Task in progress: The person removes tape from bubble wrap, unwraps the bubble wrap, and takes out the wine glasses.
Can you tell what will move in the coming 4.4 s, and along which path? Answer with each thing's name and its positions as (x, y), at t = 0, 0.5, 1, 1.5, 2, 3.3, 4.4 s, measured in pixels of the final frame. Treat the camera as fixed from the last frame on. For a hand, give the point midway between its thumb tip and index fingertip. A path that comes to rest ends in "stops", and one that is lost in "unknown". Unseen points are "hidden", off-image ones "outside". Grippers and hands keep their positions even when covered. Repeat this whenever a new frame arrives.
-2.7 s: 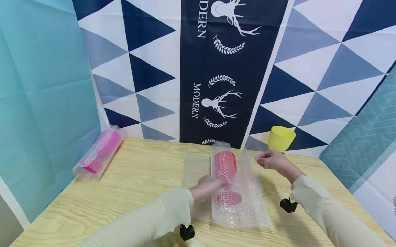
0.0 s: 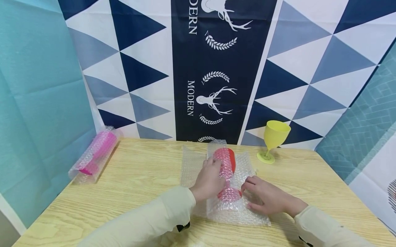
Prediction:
clear bubble wrap sheet: (235, 188) (235, 188) (233, 187) (229, 187) (225, 187) (214, 186) (215, 186)
left hand: (230, 171) (240, 180) (235, 183) (222, 182) (214, 182) (185, 180) (192, 192)

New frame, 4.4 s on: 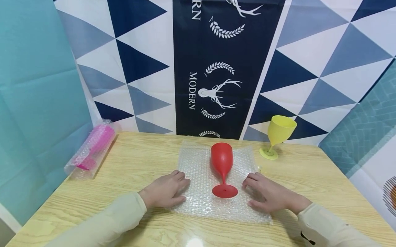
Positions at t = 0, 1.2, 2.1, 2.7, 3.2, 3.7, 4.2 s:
right hand: (251, 197) (251, 197) (251, 185) (246, 169) (241, 159) (239, 153) (236, 148)

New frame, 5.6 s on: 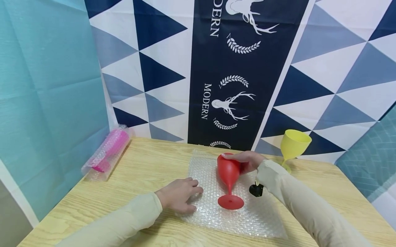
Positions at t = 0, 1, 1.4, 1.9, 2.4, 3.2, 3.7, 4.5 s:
red plastic wine glass: (230, 176) (233, 176) (235, 176) (236, 183) (238, 186) (247, 178) (263, 166) (291, 153)
right hand: (232, 160) (237, 157) (239, 157) (242, 163) (244, 166) (257, 157) (275, 148) (308, 138)

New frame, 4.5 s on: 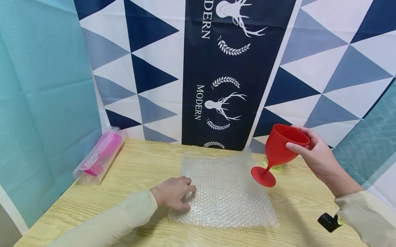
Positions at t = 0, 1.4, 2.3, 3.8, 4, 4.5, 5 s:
red plastic wine glass: (280, 151) (299, 152) (306, 157) (311, 162) stops
right hand: (296, 136) (313, 139) (319, 143) (325, 150) (326, 149) (334, 141) (312, 132)

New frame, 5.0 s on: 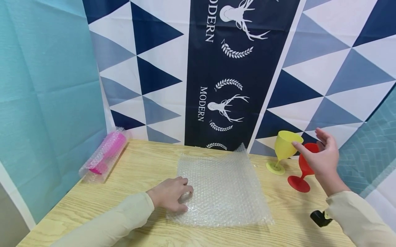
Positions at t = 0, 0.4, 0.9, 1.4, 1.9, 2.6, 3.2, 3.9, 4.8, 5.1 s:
right hand: (314, 134) (287, 131) (254, 127) (227, 141) (223, 171) (243, 189) (256, 204) (256, 208) (253, 210) (252, 209)

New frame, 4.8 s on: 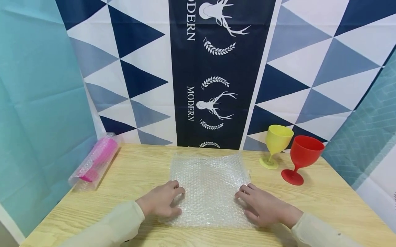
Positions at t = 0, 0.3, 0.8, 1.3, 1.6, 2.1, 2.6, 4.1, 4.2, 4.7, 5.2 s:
left hand: (189, 202) (187, 201) (185, 198) (183, 197) (182, 192) (179, 184) (164, 175) (109, 153) (107, 153) (101, 157) (103, 160)

